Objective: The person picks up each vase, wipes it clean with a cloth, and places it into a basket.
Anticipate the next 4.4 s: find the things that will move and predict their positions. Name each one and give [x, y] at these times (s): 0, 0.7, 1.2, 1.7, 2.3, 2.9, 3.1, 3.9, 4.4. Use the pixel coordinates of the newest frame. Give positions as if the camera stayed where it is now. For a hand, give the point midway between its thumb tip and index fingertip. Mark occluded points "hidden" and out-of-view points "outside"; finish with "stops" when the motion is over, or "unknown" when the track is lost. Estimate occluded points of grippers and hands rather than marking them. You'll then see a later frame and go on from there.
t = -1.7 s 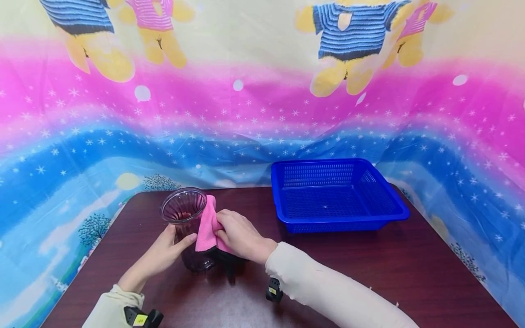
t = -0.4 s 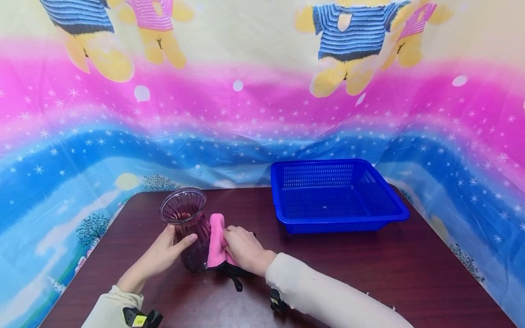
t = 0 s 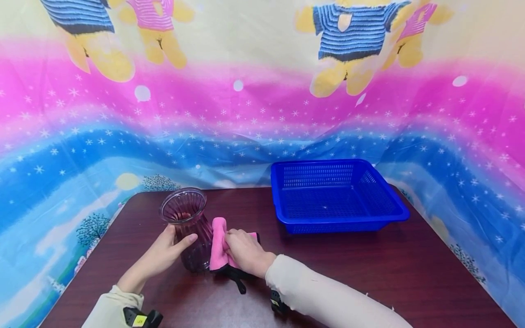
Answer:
pink cloth with black trim: [222, 250] [224, 252] [223, 251] [221, 249] [217, 244] [211, 236] [210, 234] [208, 232] [211, 237]
right hand: [230, 251] [233, 255] [232, 253] [230, 251] [225, 245] [218, 237] [218, 235] [215, 234] [217, 238]

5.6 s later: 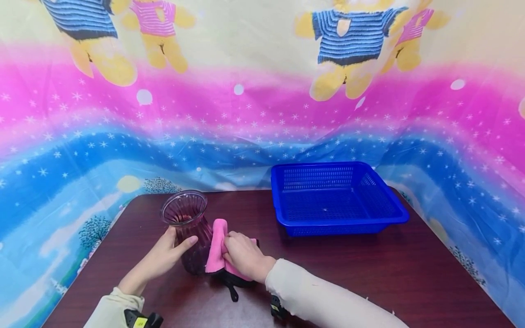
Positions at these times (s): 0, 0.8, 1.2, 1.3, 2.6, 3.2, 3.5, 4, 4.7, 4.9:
pink cloth with black trim: [221, 252] [224, 256] [223, 257] [223, 257] [217, 249] [212, 243] [211, 239] [210, 237] [215, 244] [217, 246]
right hand: [230, 255] [233, 260] [232, 260] [232, 260] [224, 249] [220, 243] [218, 240] [216, 239] [222, 245] [223, 248]

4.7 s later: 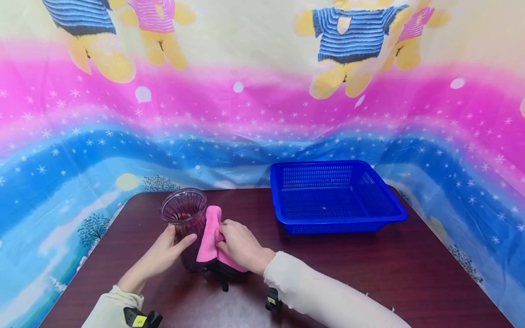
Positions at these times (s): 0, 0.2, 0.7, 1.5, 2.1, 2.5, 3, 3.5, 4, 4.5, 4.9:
pink cloth with black trim: [214, 242] [216, 244] [219, 248] [222, 253] [222, 254] [219, 251] [214, 244] [210, 239] stops
right hand: [221, 243] [222, 246] [227, 250] [231, 257] [230, 256] [226, 253] [222, 245] [217, 240] [214, 234] stops

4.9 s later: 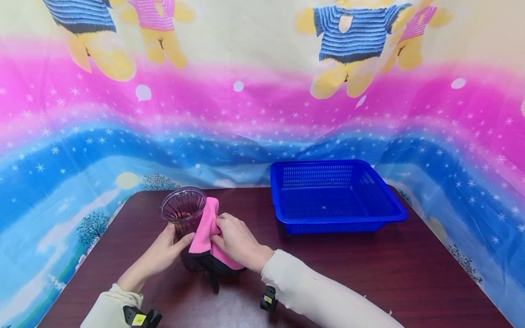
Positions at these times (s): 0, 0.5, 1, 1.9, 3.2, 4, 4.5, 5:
pink cloth with black trim: [208, 236] [213, 243] [217, 248] [221, 254] stops
right hand: [214, 236] [220, 244] [225, 250] [229, 256] stops

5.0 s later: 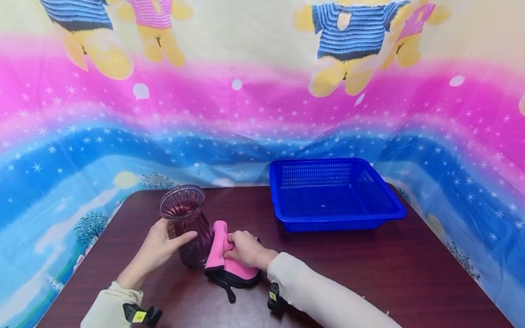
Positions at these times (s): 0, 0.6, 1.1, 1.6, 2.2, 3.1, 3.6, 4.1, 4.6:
pink cloth with black trim: [221, 252] [221, 251] [218, 246] [213, 240] [207, 230] [208, 231] [213, 240] [218, 246] [221, 250]
right hand: [230, 255] [230, 252] [227, 246] [222, 239] [215, 230] [214, 232] [221, 241] [226, 247] [228, 251]

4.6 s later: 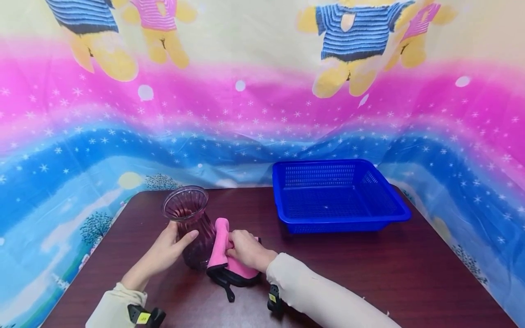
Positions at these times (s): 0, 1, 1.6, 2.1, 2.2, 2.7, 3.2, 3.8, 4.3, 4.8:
pink cloth with black trim: [224, 251] [223, 250] [218, 244] [212, 235] [211, 233] [208, 230] [210, 232] [216, 239] [219, 244] [224, 249]
right hand: [231, 252] [230, 252] [225, 244] [215, 233] [215, 231] [215, 229] [216, 231] [223, 241] [227, 246] [231, 251]

